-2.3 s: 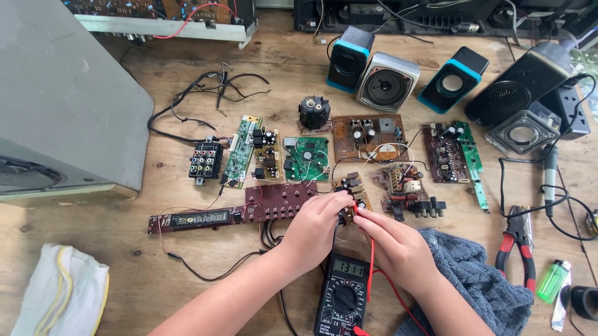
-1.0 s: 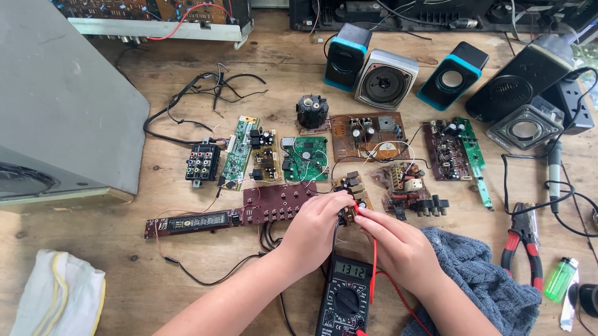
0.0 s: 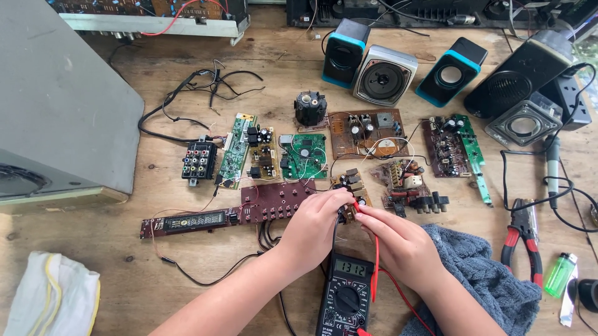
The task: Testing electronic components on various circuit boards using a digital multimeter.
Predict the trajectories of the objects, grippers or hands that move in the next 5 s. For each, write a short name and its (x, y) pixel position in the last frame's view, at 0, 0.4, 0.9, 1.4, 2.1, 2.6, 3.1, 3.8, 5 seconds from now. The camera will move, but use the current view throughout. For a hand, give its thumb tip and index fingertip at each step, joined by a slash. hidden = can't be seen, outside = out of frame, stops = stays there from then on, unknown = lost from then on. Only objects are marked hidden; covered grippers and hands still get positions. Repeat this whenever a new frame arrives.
red multimeter probe: (359, 209) (359, 210) (358, 209) (357, 211) (357, 213) (356, 210) (349, 210) (352, 210) (341, 248)
black multimeter probe: (341, 209) (342, 210) (342, 210) (342, 212) (343, 211) (341, 210) (331, 204) (331, 205) (289, 245)
left hand: (331, 213)/(351, 201) (332, 212)/(351, 201) (332, 213)/(352, 201) (333, 212)/(351, 201) (337, 208)/(352, 200) (333, 212)/(349, 202) (330, 209)/(341, 199) (331, 211)/(344, 201) (293, 252)/(300, 243)
right hand: (370, 232)/(359, 215) (367, 232)/(359, 217) (366, 232)/(358, 216) (367, 233)/(358, 217) (366, 232)/(355, 220) (371, 233)/(356, 219) (364, 239)/(351, 223) (367, 240)/(353, 221) (358, 254)/(347, 244)

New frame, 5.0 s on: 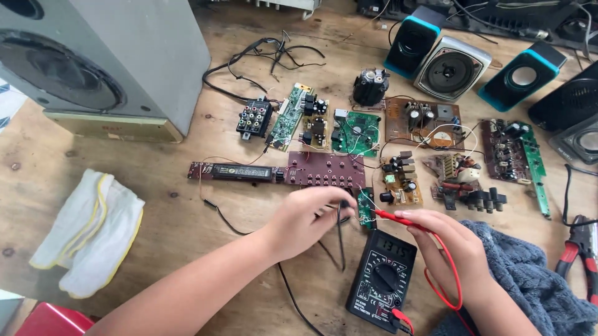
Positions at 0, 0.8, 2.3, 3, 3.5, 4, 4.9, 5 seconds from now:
red multimeter probe: (395, 218) (395, 219) (394, 220) (391, 219) (383, 199) (381, 201) (390, 201) (391, 202)
black multimeter probe: (342, 204) (338, 209) (339, 210) (336, 202) (331, 192) (338, 195) (354, 188) (352, 185)
left hand: (346, 212)/(354, 205) (344, 216)/(353, 207) (341, 215)/(354, 210) (340, 209)/(351, 205) (336, 196)/(343, 194) (337, 202)/(348, 202) (339, 199)/(350, 190) (333, 196)/(346, 185)
right hand: (412, 228)/(403, 215) (413, 226)/(403, 216) (410, 229)/(402, 214) (410, 228)/(403, 211) (405, 226)/(393, 212) (403, 225)/(390, 214) (414, 226)/(391, 220) (415, 225)/(393, 219)

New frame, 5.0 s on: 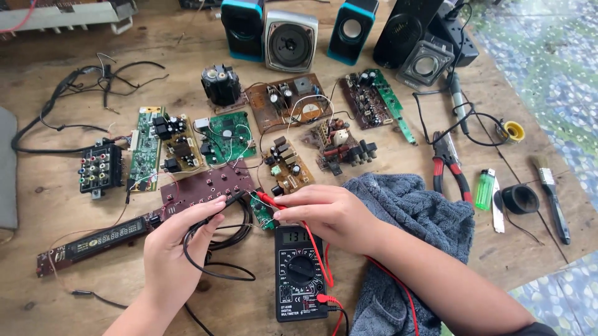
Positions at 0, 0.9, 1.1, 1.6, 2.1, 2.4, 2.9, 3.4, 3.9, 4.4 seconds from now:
black multimeter probe: (231, 200) (228, 203) (229, 203) (227, 206) (224, 206) (221, 209) (218, 211) (220, 211) (212, 211) (210, 216)
right hand: (301, 213)/(278, 217) (299, 214)/(277, 218) (297, 217)/(277, 219) (296, 219)/(275, 217) (292, 220)/(275, 217) (289, 218)/(274, 216) (296, 217)/(279, 218) (299, 219)/(280, 215) (300, 209)/(281, 201) (299, 209)/(279, 198)

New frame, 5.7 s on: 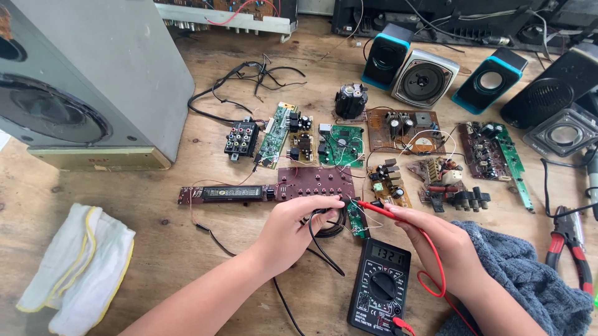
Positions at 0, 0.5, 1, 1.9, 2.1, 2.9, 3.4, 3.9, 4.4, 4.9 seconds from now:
red multimeter probe: (379, 210) (378, 211) (378, 210) (375, 178) (366, 186) (345, 192) stops
black multimeter probe: (329, 205) (329, 204) (319, 208) (277, 184) (291, 193) (294, 192) (293, 191) (295, 194) stops
left hand: (329, 215)/(342, 206) (328, 214)/(341, 202) (319, 214)/(322, 194) (280, 188)/(275, 177) (292, 196)/(290, 186) (297, 198)/(292, 189) (294, 196)/(290, 186) (296, 200)/(298, 187) stops
right hand: (405, 228)/(393, 214) (403, 231)/(393, 213) (405, 239)/(391, 226) (404, 177)/(397, 166) (394, 187)/(382, 176) (372, 203)/(362, 195) (377, 197)/(364, 194) stops

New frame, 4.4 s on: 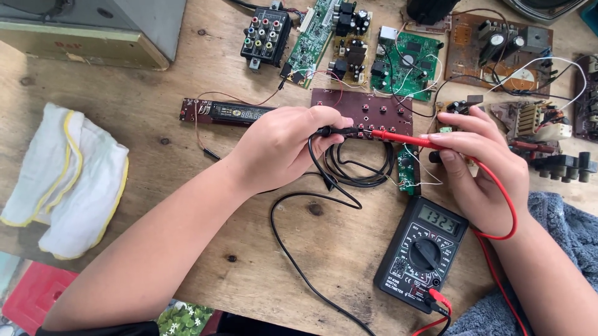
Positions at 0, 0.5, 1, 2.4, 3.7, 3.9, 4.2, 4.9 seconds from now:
red multimeter probe: (405, 139) (404, 139) (407, 139) (405, 139) (419, 133) (418, 133) (417, 133) (421, 135)
black multimeter probe: (337, 132) (338, 131) (333, 127) (336, 132) (323, 118) (322, 116) (323, 115) (318, 109)
left hand: (338, 137)/(341, 123) (339, 136)/(340, 124) (337, 136)/(341, 120) (340, 139)/(345, 128) (327, 115)/(328, 111) (328, 115)/(330, 111) (329, 116)/(334, 109) (325, 112)/(327, 106)
right hand: (446, 146)/(434, 143) (447, 145)/(435, 143) (448, 148)/(434, 143) (448, 147)/(432, 143) (474, 136)/(453, 132) (472, 137)/(451, 133) (470, 138)/(451, 133) (480, 142)/(459, 137)

